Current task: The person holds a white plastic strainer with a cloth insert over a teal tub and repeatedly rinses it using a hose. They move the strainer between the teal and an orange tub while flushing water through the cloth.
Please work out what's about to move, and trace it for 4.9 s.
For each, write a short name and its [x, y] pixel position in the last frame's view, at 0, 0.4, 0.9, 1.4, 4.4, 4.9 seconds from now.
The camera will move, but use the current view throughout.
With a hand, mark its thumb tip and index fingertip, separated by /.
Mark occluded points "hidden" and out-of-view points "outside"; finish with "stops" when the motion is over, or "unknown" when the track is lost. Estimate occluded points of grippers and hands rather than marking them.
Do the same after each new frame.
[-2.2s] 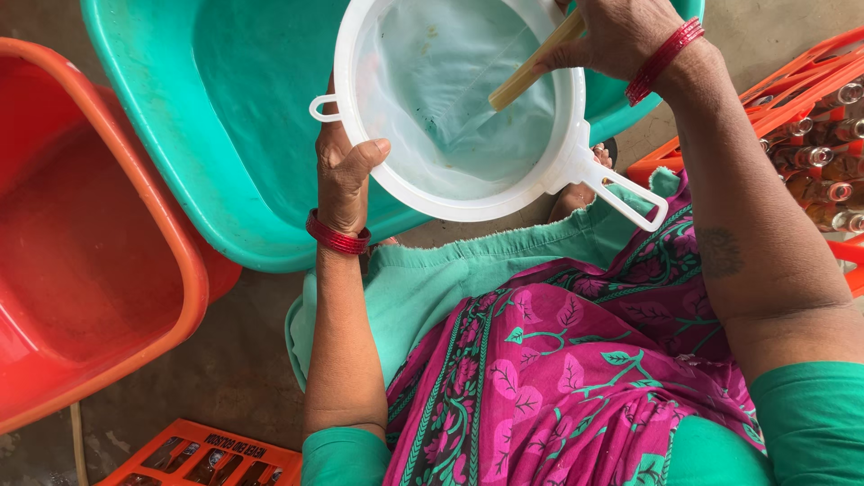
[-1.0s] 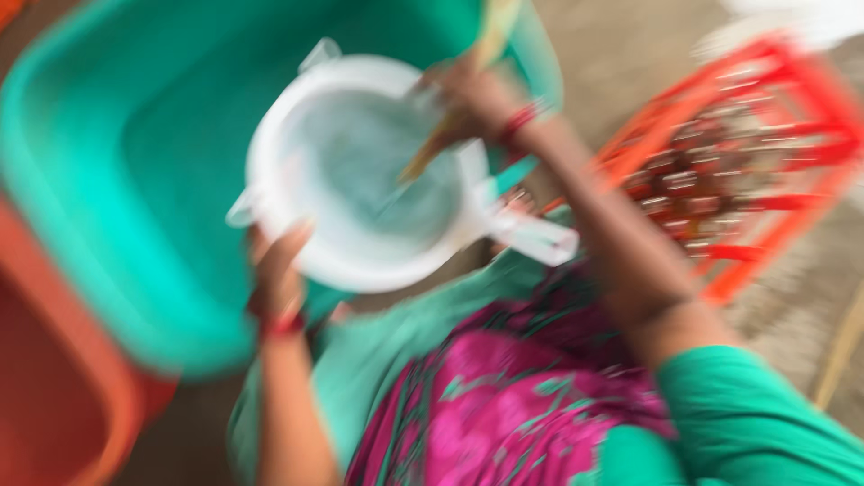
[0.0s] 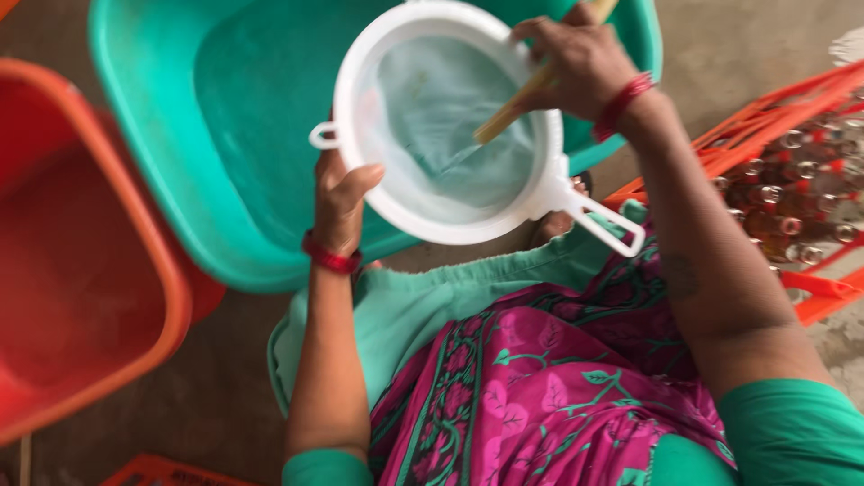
left hand: [371, 175]/[371, 115] [372, 175]/[348, 102] [375, 177]/[350, 103] [374, 179]/[351, 104] [383, 188]/[369, 127] [376, 190]/[346, 120]

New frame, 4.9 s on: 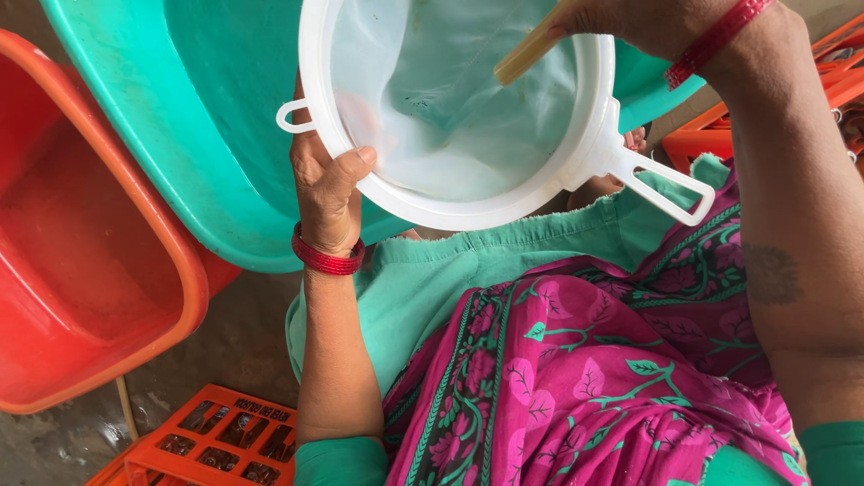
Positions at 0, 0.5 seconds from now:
left hand: [362, 161]/[324, 70] [358, 153]/[352, 95]

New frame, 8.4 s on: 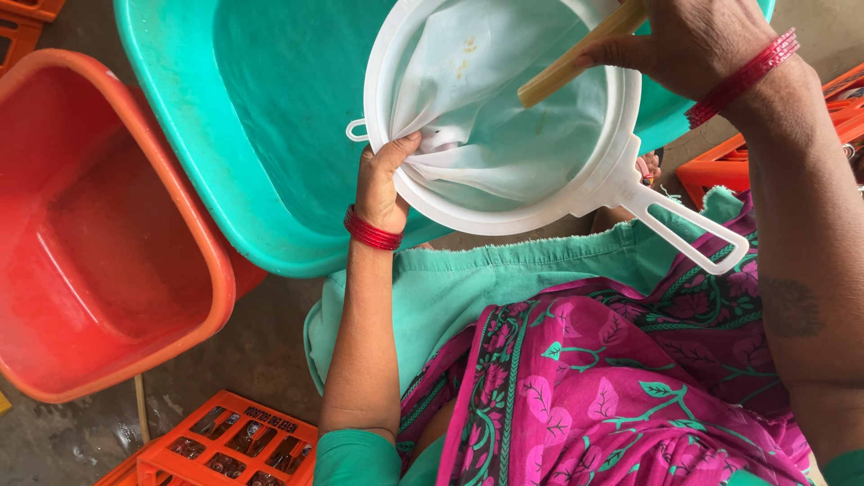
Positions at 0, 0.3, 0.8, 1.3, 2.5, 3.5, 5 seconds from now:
left hand: [410, 137]/[416, 114] [412, 138]/[417, 108] [412, 124]/[418, 104] [424, 140]/[424, 107] [426, 141]/[425, 114] [429, 158]/[425, 111] [411, 115]/[411, 94]

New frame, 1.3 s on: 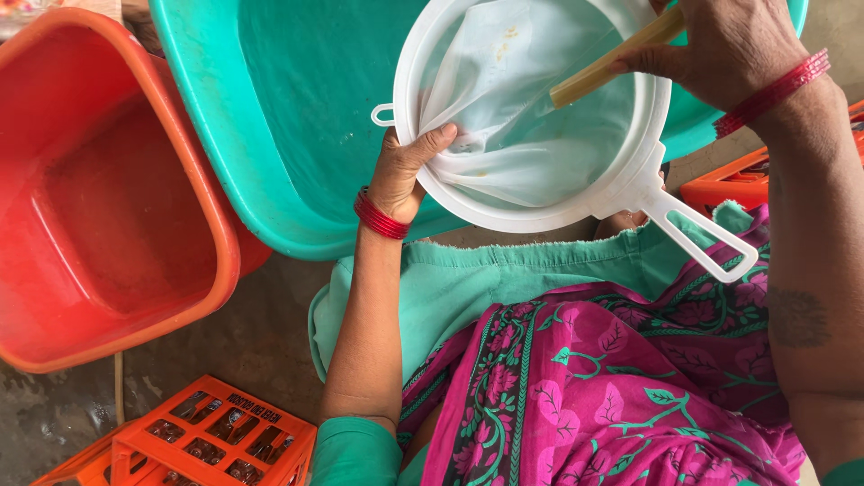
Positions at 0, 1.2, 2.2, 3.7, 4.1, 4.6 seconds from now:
white plastic strainer with cloth insert: [531, 97] [532, 95] [527, 91] [530, 89] [520, 97] [504, 94]
yellow water hose: [628, 53] hidden [632, 51] [630, 47] [633, 46] [660, 8]
left hand: [448, 131]/[448, 98] [449, 133]/[448, 106] [453, 150]/[450, 102] [436, 105]/[435, 83] [431, 108]/[421, 66] [402, 120]/[404, 51]

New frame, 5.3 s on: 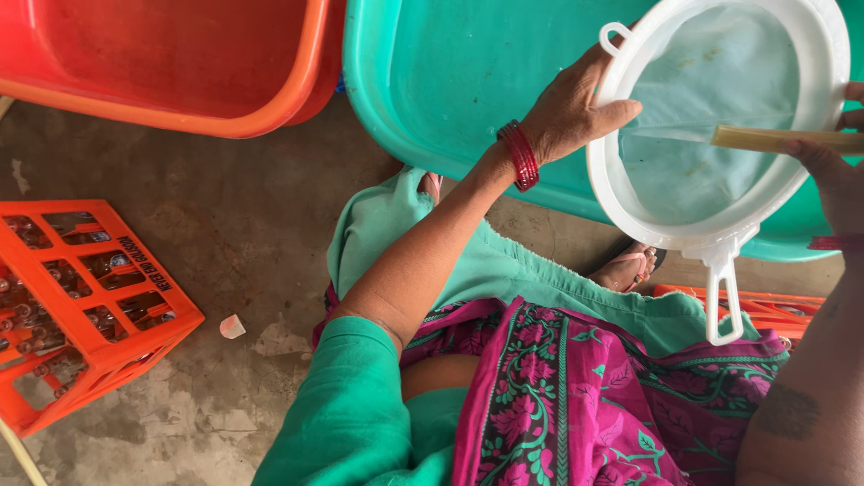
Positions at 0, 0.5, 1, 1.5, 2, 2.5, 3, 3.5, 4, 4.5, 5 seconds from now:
white plastic strainer with cloth insert: [715, 119] [716, 113] [705, 120] [708, 119] [703, 118] [713, 118] [732, 115] [712, 120] [707, 118] stops
left hand: [633, 108]/[631, 42] [633, 104]/[633, 54] [634, 100]/[631, 55] [634, 102]/[633, 58] [631, 99]/[636, 55] [638, 104]/[635, 60] [655, 103]/[659, 49] [643, 103]/[643, 61] [633, 99]/[643, 54] [632, 101]/[641, 57] [631, 102]/[637, 63]
right hand: [791, 152]/[838, 118] [790, 147]/[837, 107] [769, 150]/[832, 112] [772, 154]/[833, 117] [770, 152]/[831, 106] [778, 153]/[832, 107] [795, 149]/[839, 116] [783, 154]/[838, 111] [763, 150]/[824, 102] stops

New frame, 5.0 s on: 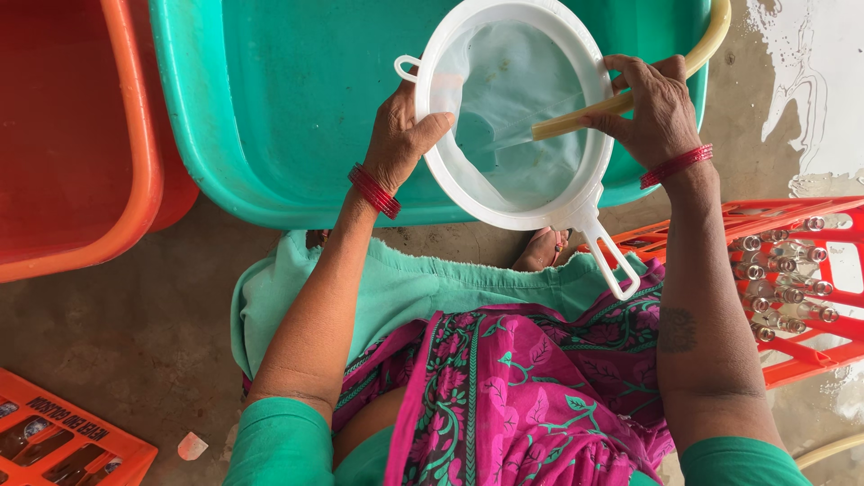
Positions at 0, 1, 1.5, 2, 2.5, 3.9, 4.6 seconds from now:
white plastic strainer with cloth insert: [514, 113] [519, 112] [530, 118] [527, 133] [520, 130] [522, 119] [525, 119]
yellow water hose: [599, 111] [603, 112] [611, 118] [612, 118] [612, 118] [633, 113] [637, 115]
left hand: [446, 117]/[444, 81] [451, 118]/[451, 83] [463, 123]/[460, 93] [454, 112]/[442, 109] [448, 121]/[449, 90] [447, 124]/[451, 87] [449, 125]/[454, 94]
right hand: [578, 124]/[607, 69] [585, 125]/[609, 67] [596, 134]/[621, 83] unknown

